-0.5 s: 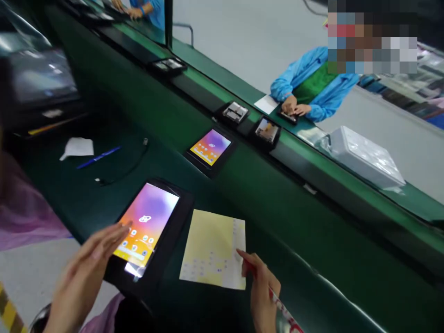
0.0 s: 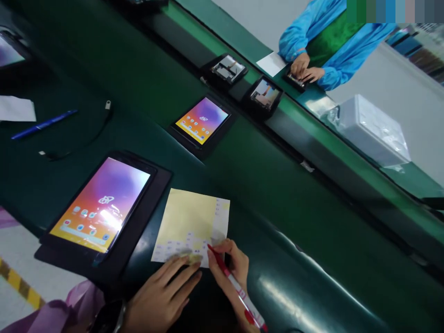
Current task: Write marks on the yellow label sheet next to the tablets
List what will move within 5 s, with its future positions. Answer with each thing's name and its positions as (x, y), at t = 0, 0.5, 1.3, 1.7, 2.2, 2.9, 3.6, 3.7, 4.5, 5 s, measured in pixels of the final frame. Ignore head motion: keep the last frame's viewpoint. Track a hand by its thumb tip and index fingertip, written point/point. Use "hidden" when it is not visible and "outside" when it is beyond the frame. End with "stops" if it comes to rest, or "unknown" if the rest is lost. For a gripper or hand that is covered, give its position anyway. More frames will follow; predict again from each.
red and white pen: (237, 288) (252, 240) (249, 237) (250, 238) (250, 238) (250, 238) (253, 238) stops
left hand: (184, 287)/(201, 273) (216, 252)/(219, 229) stops
right hand: (212, 251)/(216, 255) (221, 214)/(232, 227) (220, 214)/(233, 231) (221, 214)/(233, 231) (220, 214)/(232, 231) (220, 214)/(232, 231) (222, 214)/(234, 232) (222, 214)/(234, 233) stops

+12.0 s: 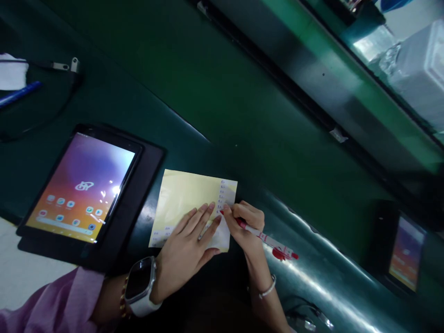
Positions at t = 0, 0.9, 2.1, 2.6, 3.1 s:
yellow label sheet: (194, 211) (193, 210) hidden (275, 318) hidden

